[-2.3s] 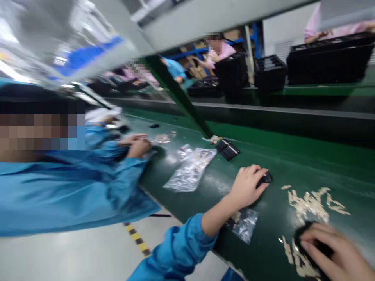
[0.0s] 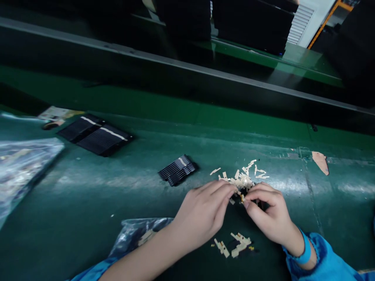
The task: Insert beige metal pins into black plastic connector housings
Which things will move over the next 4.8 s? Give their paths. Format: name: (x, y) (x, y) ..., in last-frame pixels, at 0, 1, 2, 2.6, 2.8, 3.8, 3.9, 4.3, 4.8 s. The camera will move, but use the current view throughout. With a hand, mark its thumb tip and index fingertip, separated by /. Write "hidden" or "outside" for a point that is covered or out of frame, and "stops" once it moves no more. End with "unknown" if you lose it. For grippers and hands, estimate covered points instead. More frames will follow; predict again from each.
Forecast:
small amber contact with beige backing: (242, 199) (240, 202) (238, 199) (242, 208) (240, 204) (240, 202) (240, 201) stops
left hand: (227, 193)/(236, 193) (236, 203)/(240, 211) (233, 204)/(234, 208) (239, 212)/(235, 214) (233, 209)/(231, 208) (241, 208)/(239, 219) (240, 206)/(239, 219) (244, 205)/(242, 220) (244, 200)/(238, 207)
right hand: (247, 200)/(242, 206) (246, 202)/(243, 209) (254, 193)/(248, 199) (241, 211)/(241, 205) (244, 211)/(243, 201) (241, 204)/(239, 205) (242, 202)/(239, 199) (243, 199)/(246, 201) (240, 203)/(243, 205)

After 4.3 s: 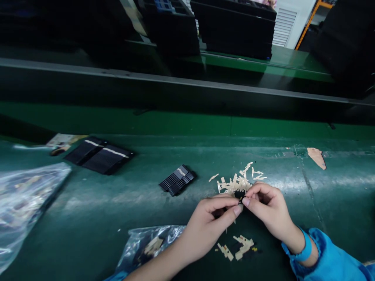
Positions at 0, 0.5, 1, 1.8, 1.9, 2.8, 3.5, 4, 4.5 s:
stack of black plastic housings: (177, 180) (177, 180) (177, 180) (177, 180) (177, 180) (181, 186) (206, 168) stops
flat black plastic housing: hidden hidden hidden hidden hidden hidden (190, 191) (189, 188) (230, 191)
left hand: (242, 207)/(242, 222) (242, 202)/(238, 210) (244, 199)/(237, 211) (241, 200)/(236, 209) (244, 208)/(236, 214) (182, 192)/(178, 180) (192, 198)/(188, 183) (185, 190)/(181, 199) (232, 198)/(237, 182)
right hand: (241, 202)/(244, 203) (238, 206)/(242, 207) (236, 207)/(241, 209) (239, 202)/(243, 205) (240, 201)/(244, 204) (246, 201)/(251, 205) (245, 200)/(250, 205) (244, 200)/(249, 204) (239, 198)/(243, 201)

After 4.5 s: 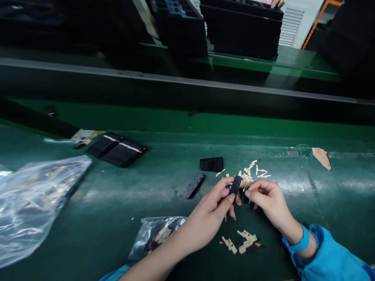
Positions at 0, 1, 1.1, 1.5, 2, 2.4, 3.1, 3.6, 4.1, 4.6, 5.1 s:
flat black plastic housing: (235, 187) (240, 194) (240, 194) (241, 196) (241, 196) (241, 196) (240, 195) (240, 195) (241, 197) (239, 201) (240, 201)
left hand: (237, 193)/(242, 179) (239, 203)/(242, 181) (239, 203)/(243, 181) (240, 205)/(243, 182) (241, 204)/(243, 182) (242, 206)/(244, 183) (241, 203)/(242, 183) (243, 203)/(242, 182) (243, 204)/(245, 182) (240, 200)/(248, 183) (239, 198)/(248, 185)
right hand: (243, 193)/(247, 197) (245, 191)/(249, 195) (245, 191)/(249, 196) (245, 190)/(249, 196) (245, 191)/(250, 196) (245, 191)/(250, 196) (244, 196)/(248, 194) (242, 198)/(248, 193) (242, 195)/(247, 197) (243, 198)/(248, 203) (248, 197)/(254, 193)

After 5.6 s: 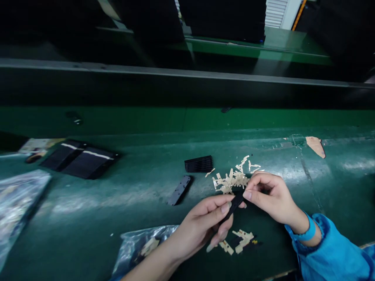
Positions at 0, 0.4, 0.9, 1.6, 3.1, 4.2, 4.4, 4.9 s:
small amber contact with beige backing: (226, 247) (226, 247) (226, 247) (235, 210) (236, 197) (236, 212) (237, 211) (233, 209)
left hand: (233, 205)/(244, 209) (234, 209)/(238, 218) (212, 188)/(217, 183) (232, 223)/(230, 236) (235, 215)/(232, 211) (218, 198)/(226, 200) (226, 196)/(222, 215) (226, 209)/(228, 221)
right hand: (241, 194)/(244, 196) (236, 211)/(242, 206) (238, 207)/(243, 206) (231, 210)/(240, 211) (241, 200)/(242, 205) (238, 212)/(237, 219) (238, 211)/(240, 217) (238, 212)/(240, 216)

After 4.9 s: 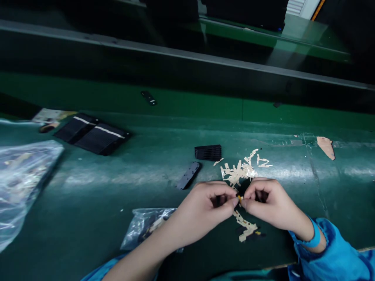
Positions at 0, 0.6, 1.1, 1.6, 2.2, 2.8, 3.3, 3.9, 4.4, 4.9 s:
flat black plastic housing: (189, 175) (189, 175) (189, 175) (189, 175) (189, 175) (189, 175) (189, 175) (189, 175) (192, 173) (187, 167)
small amber contact with beige backing: (241, 199) (241, 197) (241, 197) (242, 198) (242, 196) (242, 197) (244, 198) (244, 197) (244, 190) (245, 187)
left hand: (234, 198)/(235, 210) (236, 200)/(242, 205) (235, 200)/(240, 206) (241, 198)/(230, 204) (238, 200)/(240, 210) (240, 200)/(243, 208) (246, 196)/(234, 211) (248, 192)/(236, 210) (194, 172)/(181, 185) (188, 167)/(178, 174)
right hand: (244, 202)/(246, 207) (247, 198)/(240, 206) (250, 195)/(244, 202) (243, 201)/(241, 194) (244, 193)/(244, 190) (243, 194)/(246, 197) (240, 203)/(244, 204) (240, 200)/(245, 205) (243, 192)/(246, 194) (243, 189)/(247, 190)

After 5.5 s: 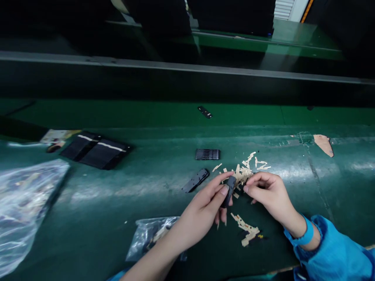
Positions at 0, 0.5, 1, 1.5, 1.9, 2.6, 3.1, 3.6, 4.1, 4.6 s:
flat black plastic housing: (229, 191) (237, 189) stops
left hand: (231, 185)/(233, 175) (241, 199)/(239, 176) (243, 202)/(242, 178) stops

